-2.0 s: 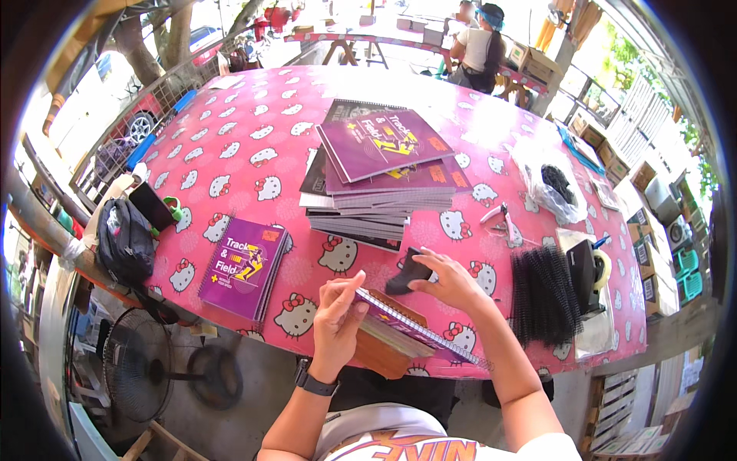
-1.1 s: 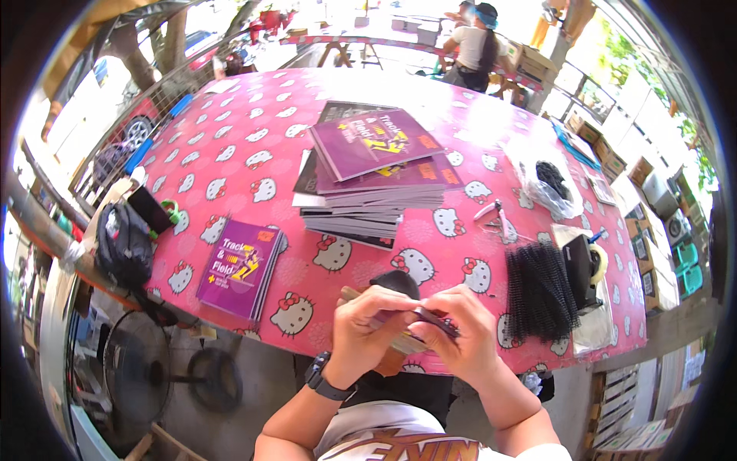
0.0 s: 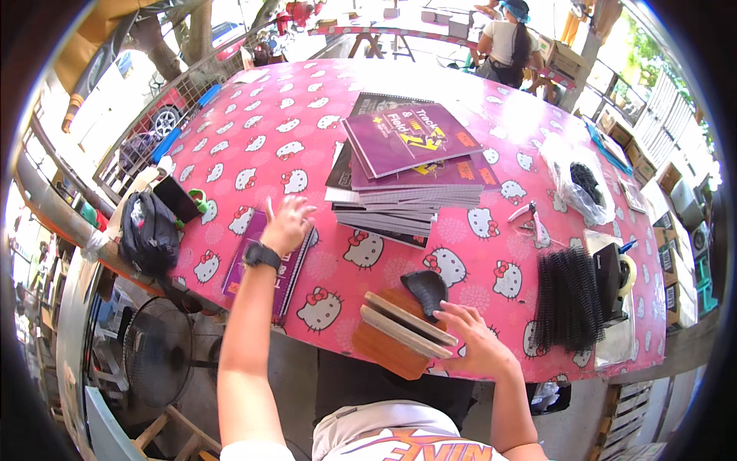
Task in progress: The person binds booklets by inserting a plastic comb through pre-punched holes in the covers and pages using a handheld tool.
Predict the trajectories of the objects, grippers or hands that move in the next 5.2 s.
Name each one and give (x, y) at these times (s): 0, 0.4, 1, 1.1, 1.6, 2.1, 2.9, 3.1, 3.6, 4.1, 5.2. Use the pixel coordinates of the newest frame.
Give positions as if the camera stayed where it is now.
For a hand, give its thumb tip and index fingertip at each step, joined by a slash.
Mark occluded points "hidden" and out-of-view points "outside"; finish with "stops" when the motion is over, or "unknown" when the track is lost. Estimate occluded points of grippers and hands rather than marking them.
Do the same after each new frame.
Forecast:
purple Track & Field booklet: (412, 137) (412, 137) (394, 143) (359, 135) (428, 336) (418, 316) (390, 311) (394, 308) (391, 311) (391, 313) (391, 306)
black spiral binding coil: hidden hidden hidden hidden hidden hidden (552, 291) (496, 348) (494, 355) (492, 361) (489, 365)
left hand: (315, 224)/(308, 210) (321, 236)/(315, 220) (333, 152)/(315, 150) (297, 149)/(294, 138) (370, 303)/(369, 297) (342, 288)/(345, 255) (460, 352)/(457, 335) (457, 355)/(459, 335) (448, 352)/(455, 347) (445, 355)/(462, 349) (461, 361)/(464, 347)
right hand: (437, 368)/(437, 313) (454, 344)/(461, 307) (462, 326)/(463, 314) (465, 322)/(466, 310) (460, 361)/(462, 346) (540, 291)/(550, 281) (554, 294)/(556, 278) (502, 357)/(497, 340) (486, 363)/(485, 351) (474, 368)/(471, 353) (434, 310)/(410, 285)

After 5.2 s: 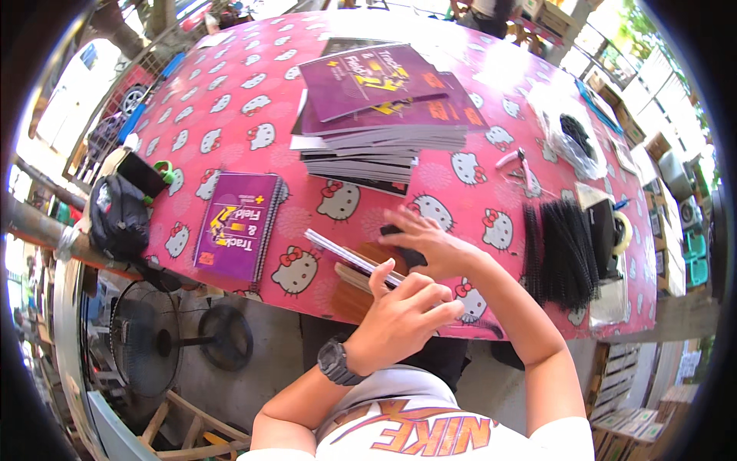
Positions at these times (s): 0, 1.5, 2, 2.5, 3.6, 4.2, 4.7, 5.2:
purple Track & Field booklet: (366, 265) (365, 276) (373, 266) (370, 268) (377, 272) (385, 286) (384, 280) (391, 284)
black curved handheld tool: (401, 243) (475, 302) (498, 286) (483, 291) (490, 315) (449, 282) (438, 276) (415, 271)
black spiral binding coil: (481, 327) (497, 362) (492, 351) (497, 339) (489, 335) (464, 333) (449, 319) (435, 309)
left hand: (450, 323)/(453, 308) (428, 319)/(422, 305) (439, 312)/(446, 306) (444, 319)/(446, 310) (423, 312)/(421, 296) (410, 306)/(398, 262) (373, 274)/(307, 224) (351, 256)/(327, 219)
right hand: (415, 265)/(387, 238) (481, 329)/(458, 283) (549, 313)/(485, 278) (525, 316)/(469, 280) (515, 326)/(471, 300) (454, 295)/(438, 271) (445, 284)/(423, 261) (435, 271)/(411, 253)

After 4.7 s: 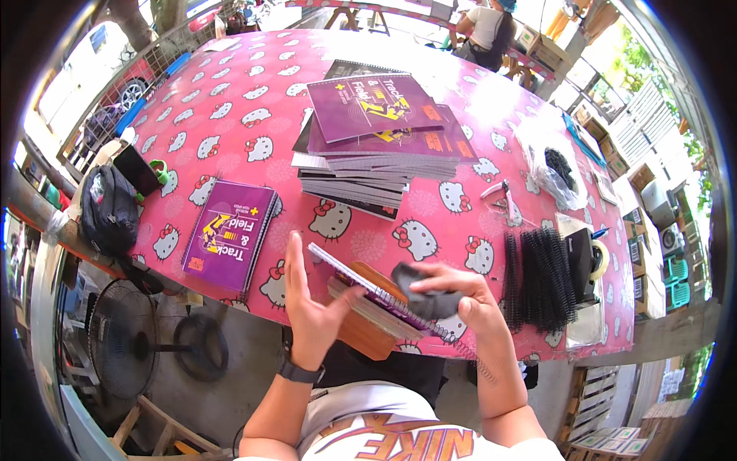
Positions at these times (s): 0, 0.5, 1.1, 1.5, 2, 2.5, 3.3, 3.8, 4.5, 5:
purple Track & Field booklet: (374, 295) (379, 300) (396, 310) (405, 313) (420, 320) (427, 320) (215, 236) (225, 233) stops
black curved handheld tool: (426, 293) (406, 287) (399, 260) (397, 264) (424, 271) (443, 278) (426, 286) (452, 272) stops
black spiral binding coil: (438, 331) (424, 323) (413, 316) (422, 322) (433, 323) (445, 305) (250, 244) (257, 237) stops
left hand: (364, 289)/(304, 236) (342, 272)/(322, 234) (358, 284)/(341, 242) (371, 290)/(356, 246) (377, 284)/(384, 257) (424, 309)/(426, 295) (174, 259)/(168, 265) (264, 251)/(225, 219) (256, 243)/(222, 214) (195, 225)/(183, 217)
right hand: (433, 300)/(412, 278) (424, 287)/(401, 271) (415, 285)/(393, 262) (435, 288)/(398, 266) (422, 283)/(425, 243) (420, 309)/(439, 295) (421, 304)/(424, 278) (431, 284)/(445, 262) unknown

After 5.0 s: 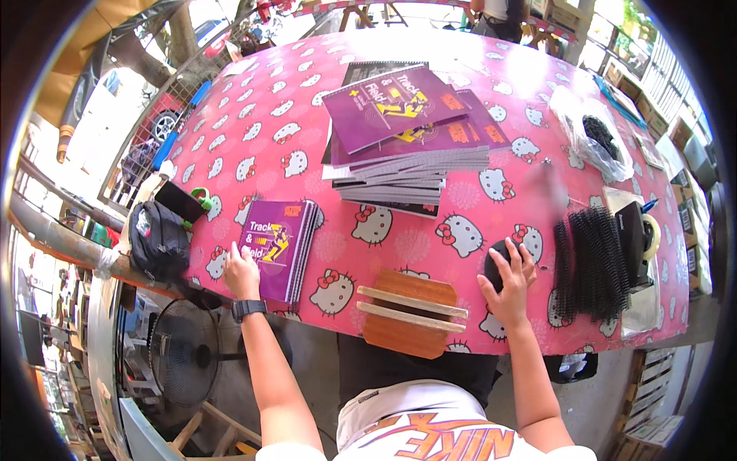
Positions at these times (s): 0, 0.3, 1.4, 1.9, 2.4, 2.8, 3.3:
purple Track & Field booklet: (394, 106) (394, 106) (425, 323) (393, 293) (407, 295) (395, 290) (398, 290)
black spiral binding coil: hidden hidden hidden hidden (577, 250) (495, 332) (498, 337)
left hand: (246, 243)/(233, 237) (320, 147)/(313, 146) (357, 302)/(354, 288) (340, 258)/(344, 245) (393, 322)/(331, 266) (467, 329)/(463, 285) (470, 335)/(474, 296)
right hand: (483, 278)/(495, 253) (489, 276)/(505, 250) (470, 337)/(468, 316) (536, 264)/(536, 251) (577, 257)/(578, 245) (493, 336)/(485, 312) (481, 337)/(482, 302)

